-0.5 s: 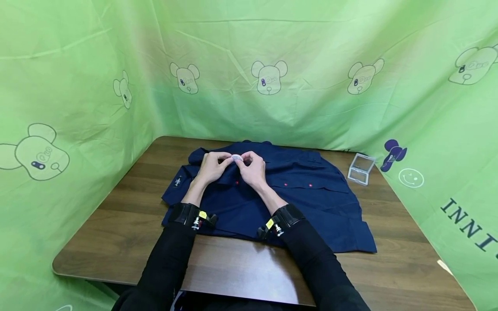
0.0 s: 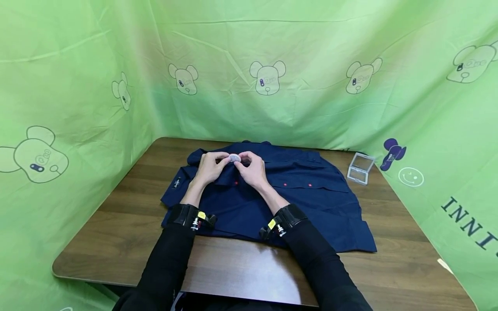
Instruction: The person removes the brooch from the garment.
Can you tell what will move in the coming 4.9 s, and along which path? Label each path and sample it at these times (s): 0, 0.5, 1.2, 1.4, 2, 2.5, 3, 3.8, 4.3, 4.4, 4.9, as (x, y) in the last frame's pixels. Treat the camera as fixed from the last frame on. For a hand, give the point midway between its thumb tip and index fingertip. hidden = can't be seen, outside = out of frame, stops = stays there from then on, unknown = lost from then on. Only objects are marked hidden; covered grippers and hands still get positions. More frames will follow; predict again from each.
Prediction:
left hand: (236, 156) (235, 155) (235, 156) (235, 157) (236, 158) (234, 159) (236, 163) (235, 164) (235, 164) (235, 164) (232, 168)
right hand: (241, 159) (241, 157) (240, 158) (240, 160) (241, 159) (243, 158) (243, 158) (243, 162) (247, 163) (248, 162) (251, 159)

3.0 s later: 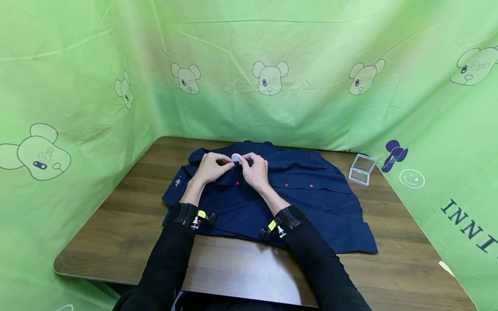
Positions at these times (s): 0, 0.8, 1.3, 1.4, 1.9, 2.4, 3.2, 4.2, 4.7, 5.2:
round orange brooch with silver back: (236, 158) (238, 161) (241, 164) (242, 163) (245, 159) (248, 158) (251, 157) (258, 160) (262, 152) (262, 148)
left hand: (238, 163) (237, 164) (237, 164) (236, 164) (234, 167) (235, 163) (235, 167) (238, 164) (255, 144) (262, 143)
right hand: (245, 158) (245, 162) (249, 163) (249, 162) (253, 159) (257, 157) (260, 157) (268, 160) (272, 152) (273, 146)

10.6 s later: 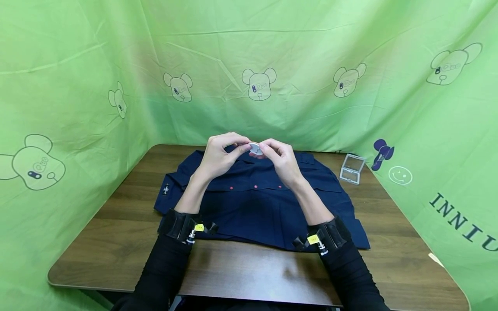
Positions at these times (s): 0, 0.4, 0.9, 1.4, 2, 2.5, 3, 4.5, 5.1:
round orange brooch with silver back: (255, 149) (255, 149) (255, 149) (254, 148) (254, 149) (252, 148) (258, 145) (285, 158) (298, 163)
left hand: (256, 146) (256, 146) (257, 146) (257, 146) (256, 147) (256, 146) (257, 144) (279, 161) (291, 170)
right hand: (262, 147) (262, 148) (262, 148) (262, 148) (261, 150) (261, 149) (263, 147) (290, 159) (302, 163)

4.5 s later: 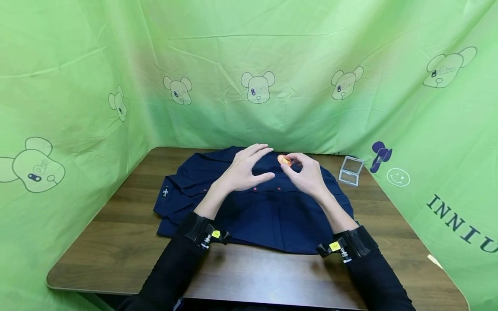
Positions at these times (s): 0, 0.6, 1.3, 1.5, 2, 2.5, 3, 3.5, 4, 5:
round orange brooch with silver back: (284, 160) (296, 165) (311, 169) (317, 170) (333, 172) (350, 175) (352, 176) (351, 176) stops
left hand: (278, 162) (290, 172) (295, 183) (298, 185) (309, 186) (317, 190) (319, 192) (319, 193) (319, 194) (322, 196)
right hand: (289, 161) (301, 165) (317, 169) (322, 170) (338, 171) (355, 173) stops

